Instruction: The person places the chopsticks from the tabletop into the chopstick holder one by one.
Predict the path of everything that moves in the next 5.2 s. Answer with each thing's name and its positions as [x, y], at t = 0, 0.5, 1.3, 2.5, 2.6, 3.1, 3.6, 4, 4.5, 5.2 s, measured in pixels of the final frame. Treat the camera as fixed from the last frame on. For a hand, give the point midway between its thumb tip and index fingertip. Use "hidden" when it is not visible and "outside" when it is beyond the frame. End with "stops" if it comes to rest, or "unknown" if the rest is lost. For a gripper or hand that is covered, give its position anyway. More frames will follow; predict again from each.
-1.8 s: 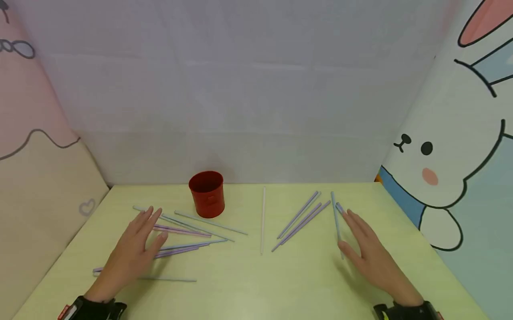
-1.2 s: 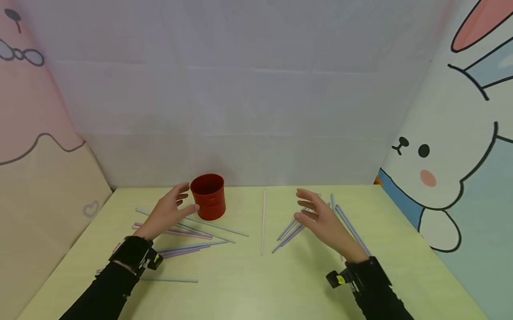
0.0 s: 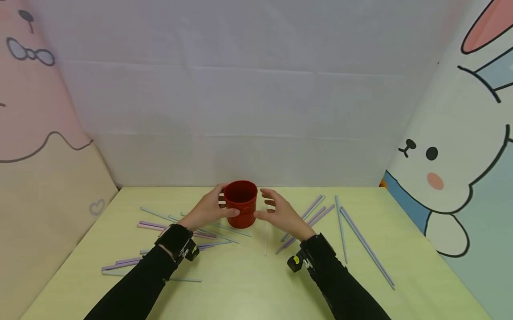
red cup-shaped holder: [240, 204] [257, 213] [263, 219] stops
purple chopstick: [368, 246] [368, 246] [368, 246] [368, 246] [368, 244] [370, 232] [312, 201] [272, 208] [265, 202] [261, 166]
left hand: [236, 199] [251, 208] [255, 215] [238, 247] [238, 246] [236, 242] [258, 209] [267, 188] [263, 184] [257, 148]
right hand: [257, 201] [265, 208] [275, 213] [366, 236] [366, 236] [365, 230] [310, 204] [271, 210] [280, 198] [268, 213]

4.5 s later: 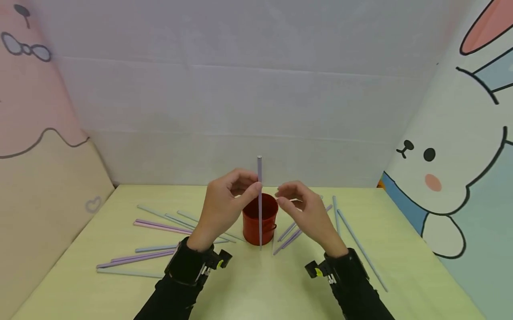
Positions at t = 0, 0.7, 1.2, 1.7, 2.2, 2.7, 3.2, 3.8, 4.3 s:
purple chopstick: [260, 202] [258, 165] [258, 182] [260, 191] [259, 193] [260, 193] [268, 190] stops
blue chopstick: [362, 250] [362, 250] [362, 250] [362, 250] [362, 250] [362, 250] [362, 250] [361, 247] [361, 228]
left hand: [259, 184] [253, 147] [256, 166] [257, 177] [256, 179] [254, 179] [237, 194] [235, 220] [235, 217]
right hand: [276, 198] [265, 213] [263, 214] [262, 214] [262, 214] [263, 214] [333, 215] [356, 236] [356, 226]

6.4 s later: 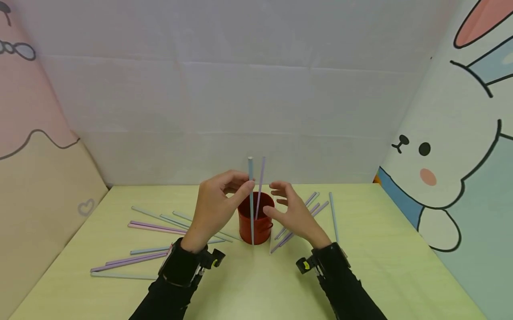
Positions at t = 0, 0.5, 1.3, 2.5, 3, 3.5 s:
blue chopstick: [252, 201] [249, 200] [248, 160] [256, 187] stops
left hand: [253, 183] [251, 183] [247, 143] [257, 171] [258, 175] [250, 170]
right hand: [267, 195] [259, 210] [257, 211] [256, 212] [256, 212] [261, 212]

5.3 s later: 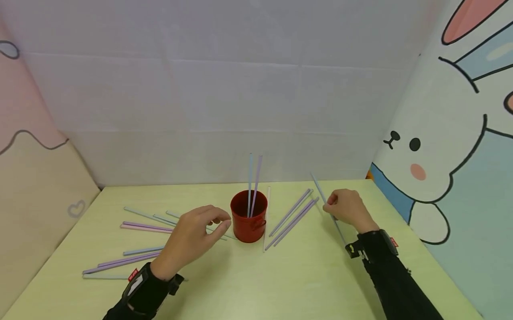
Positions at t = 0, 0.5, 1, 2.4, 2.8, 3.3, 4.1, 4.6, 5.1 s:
blue chopstick: [329, 210] [290, 201] [262, 202] [244, 200] [244, 199] [242, 161] [246, 179] [246, 184] [246, 187]
left hand: [229, 224] [244, 207] [256, 189] [247, 189] [245, 184] [242, 147] [246, 167] [247, 173] [247, 179]
right hand: [325, 208] [289, 203] [263, 207] [253, 210] stops

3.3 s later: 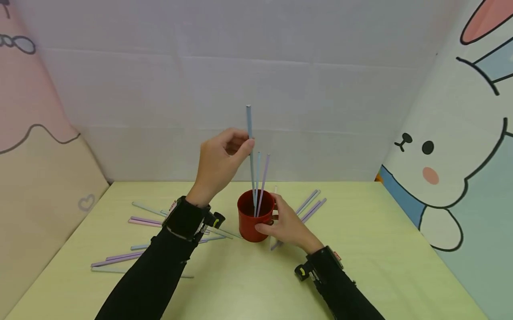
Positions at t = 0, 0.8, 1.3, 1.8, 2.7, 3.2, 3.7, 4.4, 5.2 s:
blue chopstick: [252, 157] [253, 176] [253, 181] [253, 185] [257, 188] stops
purple chopstick: [306, 219] [306, 219] [306, 219] [306, 219] [306, 219] [306, 219] [302, 222] [303, 233] [271, 227]
left hand: [251, 143] [254, 165] [254, 171] [254, 176] [246, 175] [228, 194] [226, 218] [227, 219] [247, 222]
right hand: [258, 210] [257, 209] [257, 210] [258, 210] [264, 208] [312, 214] [314, 215] [317, 224] [291, 226]

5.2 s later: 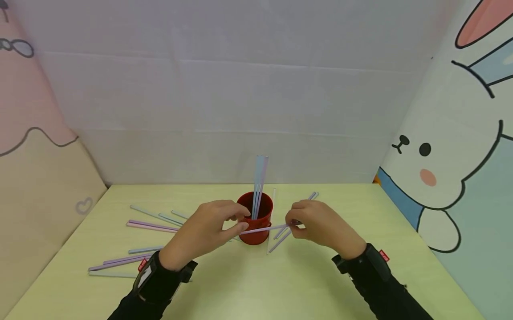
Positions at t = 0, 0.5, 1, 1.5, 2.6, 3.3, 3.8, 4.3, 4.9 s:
purple chopstick: [270, 228] [258, 229] [251, 226] [233, 188] [242, 169] [250, 182] [248, 184] [249, 186] [256, 190]
left hand: [246, 224] [252, 231] [245, 228] [230, 193] [243, 171] [249, 183] [247, 185] [249, 189] [240, 184]
right hand: [290, 228] [264, 230] [264, 222] [273, 196] [254, 213] [254, 213] [254, 213] [254, 213] [267, 213]

